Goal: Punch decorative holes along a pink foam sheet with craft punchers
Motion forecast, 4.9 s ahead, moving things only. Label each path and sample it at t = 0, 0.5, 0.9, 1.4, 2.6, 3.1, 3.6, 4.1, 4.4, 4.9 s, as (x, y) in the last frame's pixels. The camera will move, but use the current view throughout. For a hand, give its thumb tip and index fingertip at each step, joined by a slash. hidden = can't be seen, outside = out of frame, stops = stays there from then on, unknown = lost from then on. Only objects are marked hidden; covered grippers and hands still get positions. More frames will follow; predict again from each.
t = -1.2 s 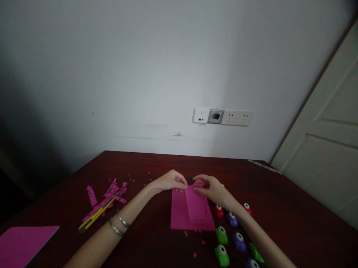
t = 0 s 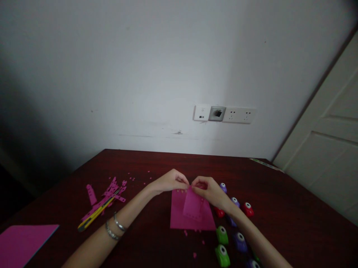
small pink sheet with punched holes: (194, 203) (194, 201) (195, 206) (196, 215) (198, 217) (199, 199) (195, 199) (187, 200) (193, 208) (194, 205)
left hand: (189, 189)/(191, 190) (191, 190)/(191, 189) (189, 191)/(190, 190) (189, 195)/(190, 193) (189, 195)/(190, 193) (189, 182)/(188, 182) (189, 182)/(190, 182) (189, 184)/(190, 183) (190, 185)/(191, 184) (192, 188)/(193, 187)
right hand: (192, 188)/(192, 190) (192, 189)/(190, 190) (191, 192)/(191, 193) (191, 195)/(190, 196) (193, 195)/(192, 196) (196, 184)/(197, 183) (195, 185)/(190, 183) (195, 186)/(190, 185) (196, 185)/(192, 186) (194, 185)/(193, 188)

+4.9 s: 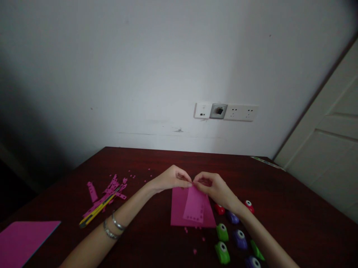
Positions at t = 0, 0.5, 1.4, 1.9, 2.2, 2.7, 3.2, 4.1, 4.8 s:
small pink sheet with punched holes: (195, 203) (194, 197) (195, 201) (194, 201) (195, 201) (193, 192) (189, 183) (189, 174) (189, 176)
left hand: (192, 186)/(193, 185) (192, 181)/(191, 182) (192, 179)/(192, 181) (192, 181)/(192, 179) (193, 183)/(193, 180) (189, 175)/(187, 171) (184, 168)/(182, 165) (187, 171)/(188, 172) (188, 173)/(188, 175)
right hand: (194, 183)/(193, 186) (195, 183)/(193, 179) (196, 182)/(195, 179) (196, 183)/(194, 179) (196, 185)/(193, 180) (195, 183)/(193, 178) (195, 188)/(192, 183) (200, 182)/(197, 176) (198, 185)/(197, 180)

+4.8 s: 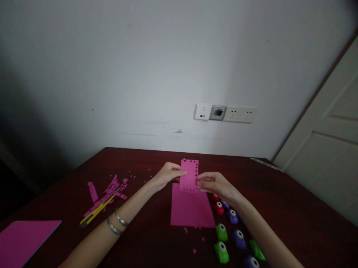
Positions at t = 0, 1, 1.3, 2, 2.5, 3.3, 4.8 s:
left hand: (188, 173)/(188, 175) (187, 172)/(187, 175) (188, 173)/(187, 175) (188, 173)/(187, 175) (189, 174)/(188, 176) (189, 174)/(188, 176) (182, 170)/(182, 172)
right hand: (198, 185)/(197, 180) (200, 184)/(199, 180) (200, 186)/(197, 177) (199, 185)/(195, 178) (198, 185)/(197, 182) (196, 182)/(198, 182) (203, 170)/(201, 170)

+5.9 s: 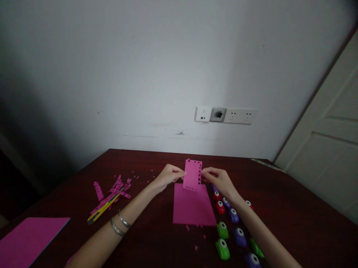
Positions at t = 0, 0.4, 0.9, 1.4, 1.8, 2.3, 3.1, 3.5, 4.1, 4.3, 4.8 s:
small pink sheet with punched holes: (192, 175) (190, 191) (189, 205) stops
bunch of colorful craft punchers: (235, 219) (235, 219) (235, 219) (235, 219) (237, 222) (236, 208) (211, 172) (188, 161) (186, 158) (181, 159) (181, 159)
left hand: (186, 173)/(185, 178) (184, 186)/(183, 191) (182, 198)/(179, 201) (215, 247)/(211, 204) (237, 262)/(231, 208) (235, 229)/(230, 189) (207, 183)/(207, 165) (187, 170)/(186, 157) (182, 166)/(180, 157) (182, 186)/(181, 180) (183, 202)/(182, 185)
right hand: (202, 172)/(200, 173) (205, 171)/(203, 172) (207, 173)/(204, 174) (253, 241)/(251, 204) (246, 255)/(257, 214) (238, 226)/(247, 195) (208, 182)/(211, 163) (188, 171)/(190, 155) (187, 166)/(189, 156) (197, 178)/(191, 175) (195, 189)/(193, 180)

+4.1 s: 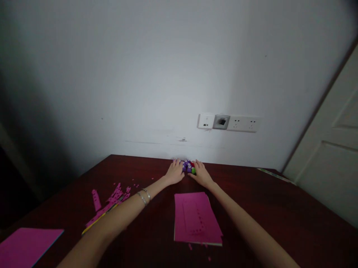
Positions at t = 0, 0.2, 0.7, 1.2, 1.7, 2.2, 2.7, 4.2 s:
small pink sheet with punched holes: (194, 218) (194, 218) (194, 218) (194, 218) (194, 223) (194, 213) (205, 222) (214, 248)
stack of pink square sheets: (196, 218) (196, 218) (197, 224) (198, 226) (197, 227) (197, 225) (186, 205) (196, 191)
bunch of colorful craft punchers: (189, 167) (183, 174) stops
left hand: (184, 174)/(182, 165) (185, 197)/(183, 190) (185, 215)/(184, 195) (183, 216)/(184, 195) (185, 206)/(182, 197) (186, 191)/(185, 189) (179, 174)/(179, 173) (185, 178)/(186, 173)
right hand: (189, 175)/(191, 164) (200, 189)/(194, 184) (199, 201)/(196, 191) (199, 197)/(198, 193) (198, 195)/(199, 192) (200, 203)/(200, 193) (208, 218)/(207, 210) (206, 190)/(205, 181)

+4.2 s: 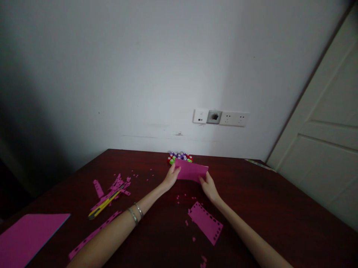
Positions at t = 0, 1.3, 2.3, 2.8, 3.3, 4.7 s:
small pink sheet with punched holes: (205, 222) (205, 222) (207, 224) (214, 188) (209, 179) (199, 213)
stack of pink square sheets: (191, 171) (190, 172) (207, 187) (210, 168) (208, 161) (188, 191)
left hand: (181, 166)/(182, 163) (179, 171)/(180, 173) (194, 213)/(192, 210) (195, 193)/(199, 196) unknown
right hand: (200, 176)/(199, 169) (202, 177)/(200, 176) (216, 191)/(210, 186) (218, 180)/(217, 176) (216, 174)/(216, 170) (203, 195)/(202, 194)

